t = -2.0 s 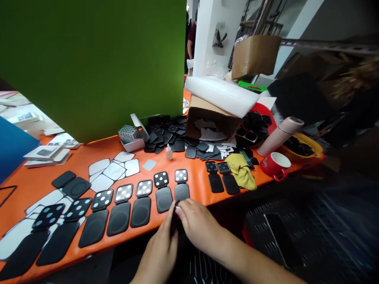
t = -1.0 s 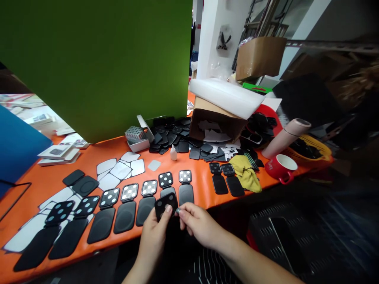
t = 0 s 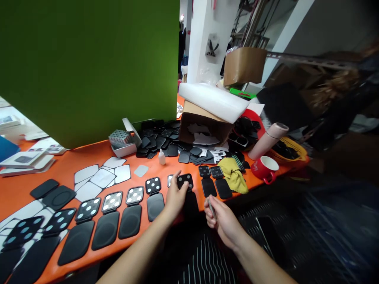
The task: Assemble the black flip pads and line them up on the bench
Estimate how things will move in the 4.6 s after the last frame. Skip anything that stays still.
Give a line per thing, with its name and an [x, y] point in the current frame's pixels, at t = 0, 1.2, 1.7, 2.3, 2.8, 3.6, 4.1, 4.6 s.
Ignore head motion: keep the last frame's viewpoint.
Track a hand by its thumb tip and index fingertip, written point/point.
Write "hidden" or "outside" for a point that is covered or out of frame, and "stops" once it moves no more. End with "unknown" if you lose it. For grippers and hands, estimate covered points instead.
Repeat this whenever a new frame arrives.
black flip pad: [188, 196] [188, 186] stops
black flip pad: [207, 181] [180, 211] [167, 219] [165, 216] [159, 222] [162, 220] [165, 228] [164, 228]
silver stack of small magnets: [211, 207] [191, 204] [170, 210] [165, 219] [161, 219] hidden hidden hidden
left hand: [186, 182]/[181, 172] [174, 201]/[183, 194] [169, 225]/[169, 204] [169, 228]/[171, 209] [165, 236]/[169, 213] [170, 230]/[173, 215] [169, 233]/[165, 212] [170, 225]/[169, 210]
right hand: [209, 198]/[205, 206] [186, 210]/[189, 212] [171, 212]/[171, 215] [157, 230]/[167, 224] [164, 220]/[161, 223] [160, 225]/[161, 231] [168, 216]/[168, 220] [170, 210]/[169, 220]

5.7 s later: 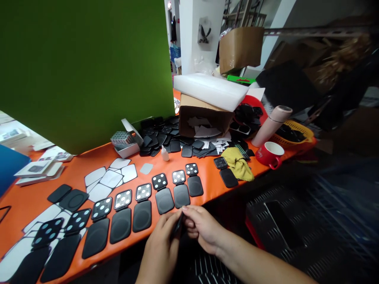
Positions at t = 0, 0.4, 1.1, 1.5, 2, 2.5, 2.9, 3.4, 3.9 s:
black flip pad: [178, 226] [169, 219] [191, 232] [192, 231] [210, 177] stops
black flip pad: [226, 172] [226, 172] [226, 172] [226, 172] [225, 171] [227, 179] [188, 199] [189, 212] [178, 217]
silver stack of small magnets: hidden [177, 215] [195, 222] [203, 225] [221, 199] [236, 177] [220, 192] [202, 188] [186, 193]
left hand: [177, 229]/[183, 210] [173, 217]/[172, 210] [190, 245]/[200, 231] [192, 235]/[195, 224] [204, 166]/[203, 157] [219, 194]/[216, 181] [190, 204]/[194, 196] [186, 224]/[187, 209] [176, 218]/[180, 207]
right hand: [184, 206]/[185, 219] [178, 215]/[177, 225] [196, 217]/[202, 231] [204, 214]/[207, 226] [227, 178]/[228, 172] [224, 176]/[221, 177] [208, 194]/[208, 192] [193, 189]/[193, 195] [186, 191]/[185, 197]

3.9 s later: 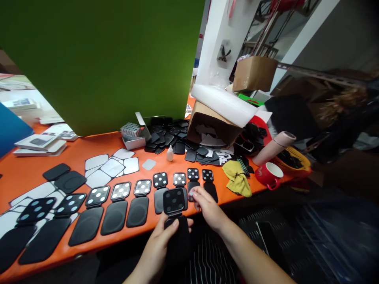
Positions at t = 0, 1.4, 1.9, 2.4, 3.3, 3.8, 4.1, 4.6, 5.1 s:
black flip pad: [176, 219] [174, 218] [176, 214] [176, 220] [177, 226] [168, 220] [178, 223] [180, 231] [165, 224]
silver stack of small magnets: [191, 195] [178, 209] [178, 217] [180, 203] [183, 211] [178, 210] [178, 211] [178, 214] [178, 217]
left hand: [178, 218]/[181, 208] [177, 231]/[174, 202] [177, 229]/[178, 206] [178, 218]/[172, 203] [178, 232]/[178, 209] [172, 218]/[174, 206] [168, 237]/[179, 211] [168, 248]/[182, 220] [167, 215]/[170, 214]
right hand: [192, 193]/[189, 198] [177, 215]/[177, 219] [175, 220]/[178, 224] [184, 203]/[179, 209] [178, 210]/[181, 220] [181, 206]/[178, 217] [183, 207]/[178, 220] [184, 214]/[182, 225] [181, 214]/[176, 226]

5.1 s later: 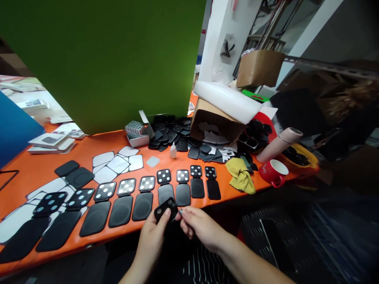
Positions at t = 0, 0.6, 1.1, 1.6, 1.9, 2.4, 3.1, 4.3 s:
black flip pad: [169, 218] [184, 230] [189, 227] [198, 227] [200, 225] [230, 193] [223, 180] [223, 180]
silver stack of small magnets: [181, 211] [205, 214] [221, 216] [220, 206] [222, 206] [224, 205] [222, 207] [220, 207]
small white glue bottle: [173, 151] [173, 151] [173, 151] [173, 151] [173, 151] [173, 151] [173, 151] [231, 164]
left hand: [171, 210]/[173, 209] [182, 243]/[191, 227] [189, 213]/[189, 207] [195, 208]/[197, 204] [198, 207]/[199, 204] [223, 192]/[221, 182] [221, 203]/[221, 184] [217, 212]/[228, 193]
right hand: [184, 209]/[179, 220] [191, 214]/[191, 227] [220, 209]/[216, 213] [220, 205]/[218, 212] [220, 202]/[219, 213] [234, 191]/[229, 185] [217, 167]/[214, 165] [230, 158]/[228, 160]

